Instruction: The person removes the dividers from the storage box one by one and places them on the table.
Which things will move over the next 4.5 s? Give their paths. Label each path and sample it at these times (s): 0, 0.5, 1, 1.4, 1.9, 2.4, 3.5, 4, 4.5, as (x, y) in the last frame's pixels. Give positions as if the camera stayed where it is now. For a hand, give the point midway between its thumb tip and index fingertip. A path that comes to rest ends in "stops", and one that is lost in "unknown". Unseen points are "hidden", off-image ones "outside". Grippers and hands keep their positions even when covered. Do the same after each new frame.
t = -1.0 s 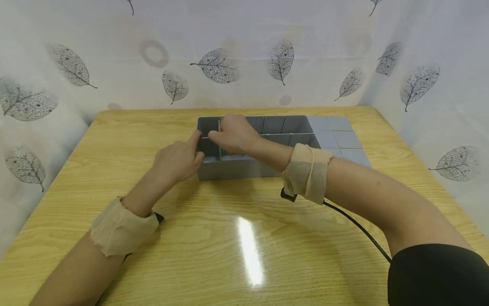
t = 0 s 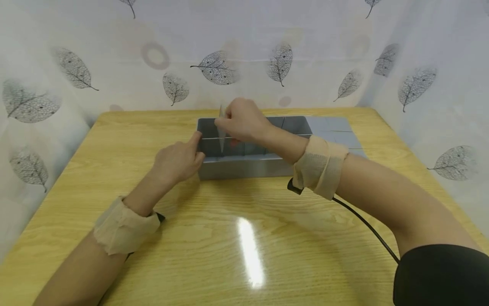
small gray divider: (222, 128) (288, 124) (351, 148) (338, 182) (335, 183) (336, 179) (335, 177) (337, 181) (337, 181)
left hand: (200, 142) (196, 142) (194, 156) (194, 158) (195, 158) (194, 158) (193, 159) (193, 163) (192, 175)
right hand: (227, 127) (299, 127) (357, 152) (357, 187) (349, 191) (337, 194) (341, 183) (300, 137) (235, 127)

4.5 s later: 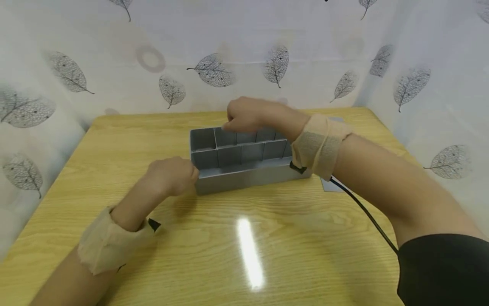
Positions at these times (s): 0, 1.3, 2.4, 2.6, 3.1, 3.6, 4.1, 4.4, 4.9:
left hand: (190, 178) (191, 159) (190, 159) (195, 152) (202, 153) stops
right hand: (232, 129) (215, 144) (217, 139) (216, 140) (215, 138) (215, 136) (215, 136) (217, 141) (218, 146)

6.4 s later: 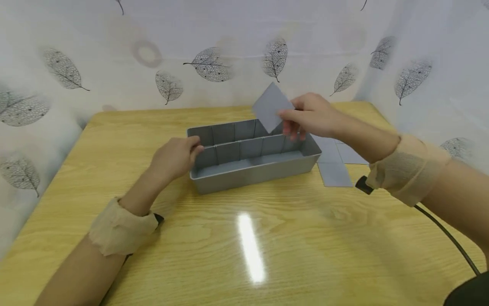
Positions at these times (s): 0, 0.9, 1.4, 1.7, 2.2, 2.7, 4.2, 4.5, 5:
small gray divider: (273, 107) (372, 166) (365, 177) stops
long gray slotted divider: (251, 148) (251, 148) (251, 148) (251, 148) (251, 148) (251, 148) (250, 143) (250, 139) (252, 128)
left hand: (200, 151) (200, 151) (200, 151) (200, 151) (200, 150) (196, 150) (189, 169) stops
right hand: (282, 119) (385, 176) (384, 193) (385, 190) (383, 189) (331, 138) (253, 141) (253, 136) (256, 123)

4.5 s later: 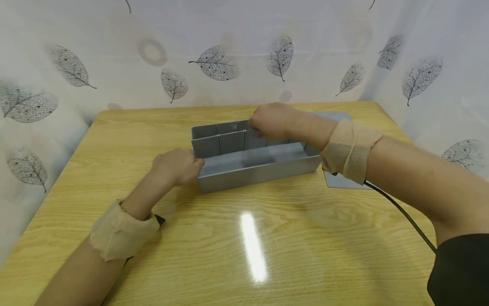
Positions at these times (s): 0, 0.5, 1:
long gray slotted divider: (254, 139) (257, 128) (266, 90)
right hand: (257, 136) (261, 124) (279, 87)

